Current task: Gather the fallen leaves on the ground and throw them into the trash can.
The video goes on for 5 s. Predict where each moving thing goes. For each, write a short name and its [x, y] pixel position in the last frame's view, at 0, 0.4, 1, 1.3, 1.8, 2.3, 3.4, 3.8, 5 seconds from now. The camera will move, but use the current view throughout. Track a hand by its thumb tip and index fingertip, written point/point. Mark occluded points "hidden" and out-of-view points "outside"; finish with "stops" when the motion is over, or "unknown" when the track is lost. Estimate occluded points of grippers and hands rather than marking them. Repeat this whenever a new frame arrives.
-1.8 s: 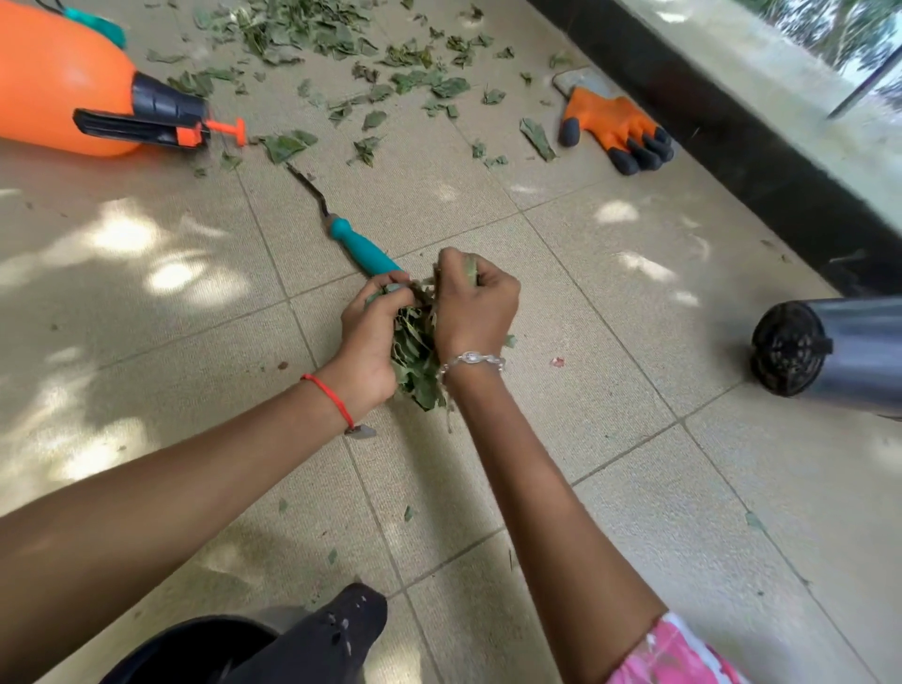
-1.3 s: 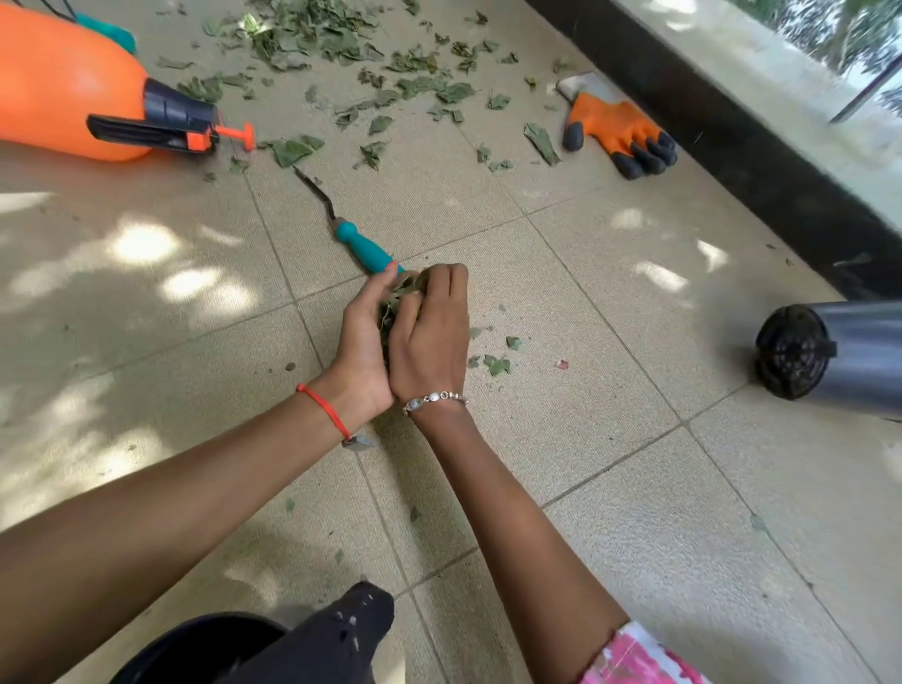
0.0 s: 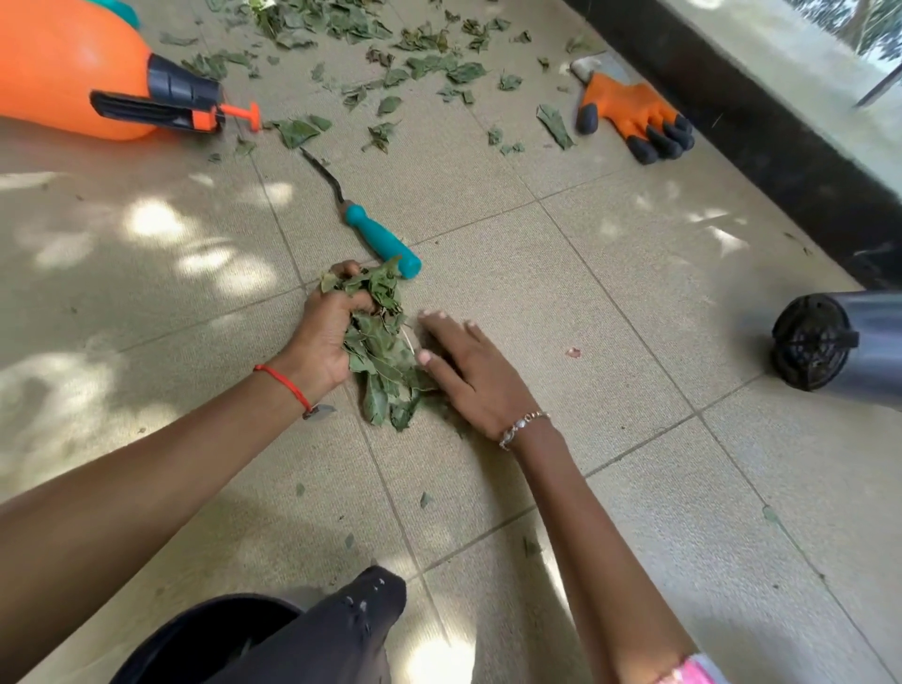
bunch of green leaves: [378, 346] [348, 330] [339, 329] [342, 330] [369, 331] [384, 322] [378, 363] [328, 357] [275, 357]
left hand: [376, 309]/[361, 274] [346, 304]/[328, 269] [335, 306]/[318, 269] [339, 307]/[323, 270] [367, 313]/[355, 275] [391, 275]/[421, 279] [384, 316]/[374, 295] [325, 312]/[307, 293] [265, 317]/[250, 308]
right hand: [421, 348]/[419, 309] [353, 391]/[396, 338] [377, 362]/[401, 323] [409, 324]/[416, 322] [464, 270]/[468, 290] [381, 256]/[382, 283] [372, 298]/[378, 226] [369, 322]/[360, 307] [322, 403]/[362, 321]

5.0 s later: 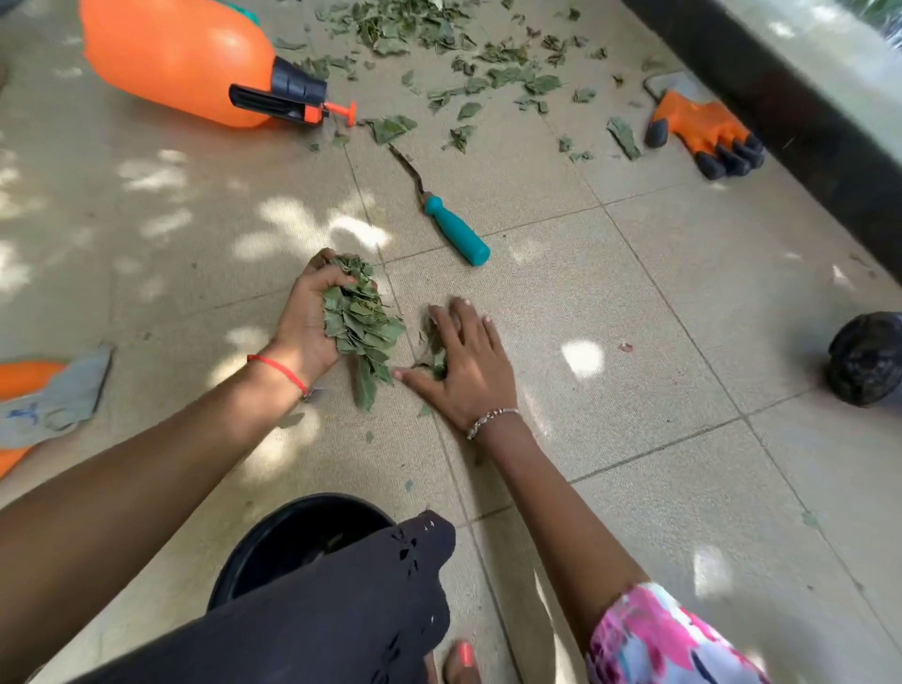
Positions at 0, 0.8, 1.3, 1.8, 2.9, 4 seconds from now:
bunch of green leaves: [361, 319] [359, 319] [367, 321] [367, 323] [359, 328] [419, 271]
left hand: [355, 283]/[347, 273] [352, 278]/[334, 259] [358, 283]/[342, 263] [358, 285]/[341, 262] [352, 292]/[331, 277] [398, 245]/[379, 226]
right hand: [396, 364]/[435, 297] [466, 335]/[461, 321] [492, 334]/[496, 320] [470, 319]/[492, 346] [469, 356]/[464, 344] [498, 257]/[511, 284]

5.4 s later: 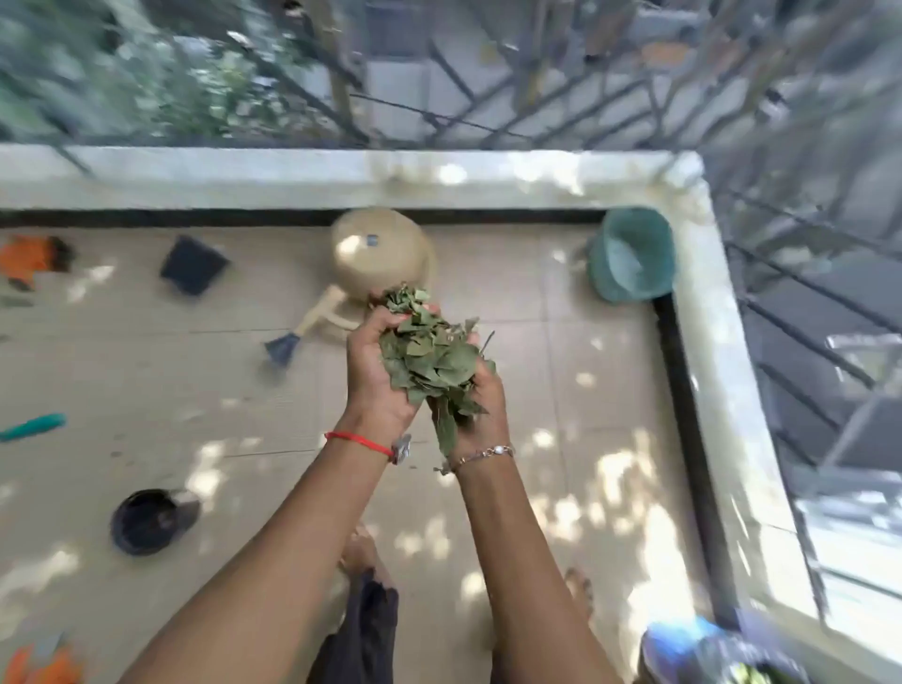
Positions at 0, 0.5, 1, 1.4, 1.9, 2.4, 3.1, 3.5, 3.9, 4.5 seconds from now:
bunch of green leaves: hidden [881, 669] outside outside outside hidden hidden hidden hidden hidden

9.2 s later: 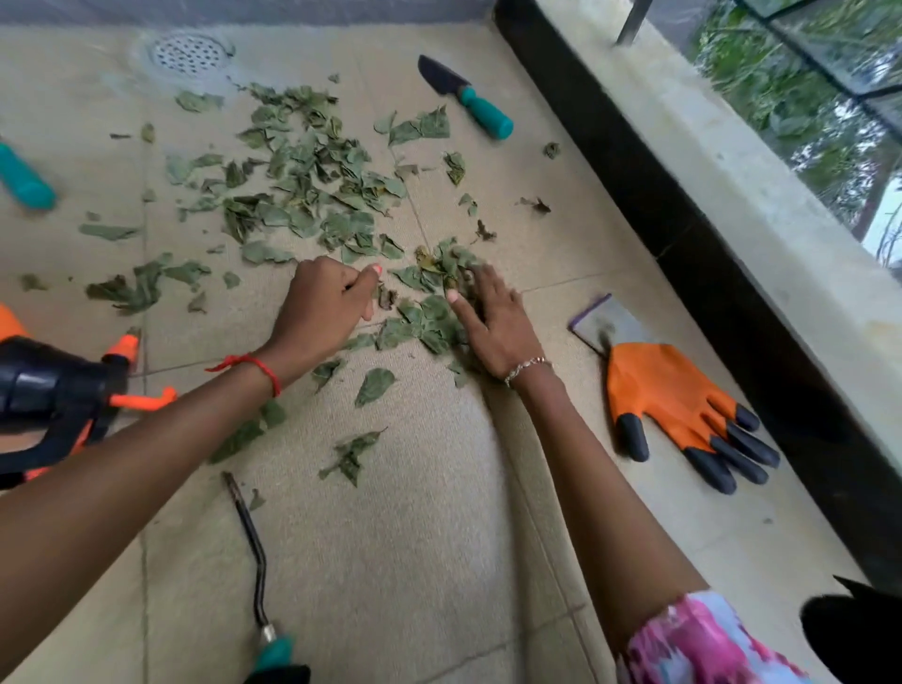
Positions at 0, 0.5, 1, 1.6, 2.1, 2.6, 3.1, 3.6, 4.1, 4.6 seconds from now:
bunch of green and brown leaves: [434, 299] [427, 299] [438, 309] [440, 315] [440, 315] [440, 315] [440, 315] [440, 315] [442, 320] [407, 300]
left hand: [378, 262]/[370, 318] [331, 308]/[343, 366] [287, 352]/[305, 375] [220, 459]/[183, 425] [293, 439]/[222, 405] [353, 511]/[315, 431] [290, 491]/[185, 455] [253, 458]/[155, 428] [369, 419]/[324, 339] [413, 335]/[358, 252]
right hand: [450, 293]/[474, 261] [344, 432]/[391, 318] [334, 378]/[356, 319] [303, 402]/[306, 348] [309, 399]/[310, 353] [345, 369]/[341, 331] [341, 372]/[341, 332] [338, 375]/[341, 334] [368, 351]/[376, 316] [434, 279]/[446, 257]

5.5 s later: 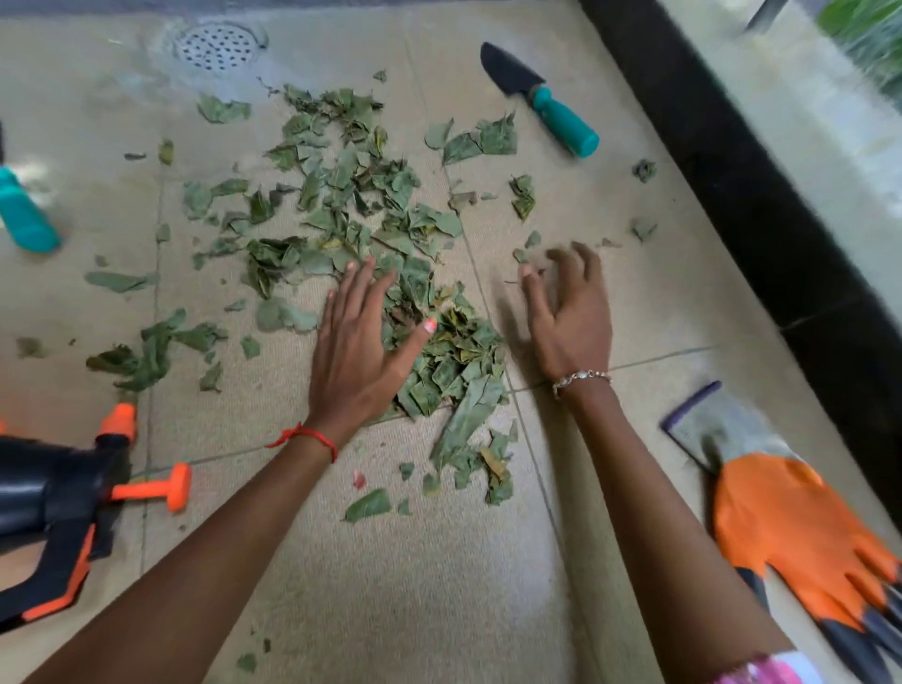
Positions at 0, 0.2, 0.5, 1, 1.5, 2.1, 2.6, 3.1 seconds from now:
bunch of green and brown leaves: [451, 360] [453, 362] [448, 364] [428, 388] [433, 403] [396, 413] [344, 435] [332, 430]
left hand: [429, 320]/[389, 260] [439, 324]/[398, 265] [433, 320]/[405, 263] [398, 306]/[399, 267] [431, 363]/[451, 330] [383, 377]/[409, 349] [335, 396]/[369, 365] [302, 379]/[297, 384]
right hand: [526, 264]/[546, 248] [596, 225]/[636, 209] [463, 273]/[458, 253] [405, 316]/[395, 313] [443, 396]/[478, 343] [397, 391]/[382, 390] [343, 384]/[335, 362] [367, 331]/[368, 313]

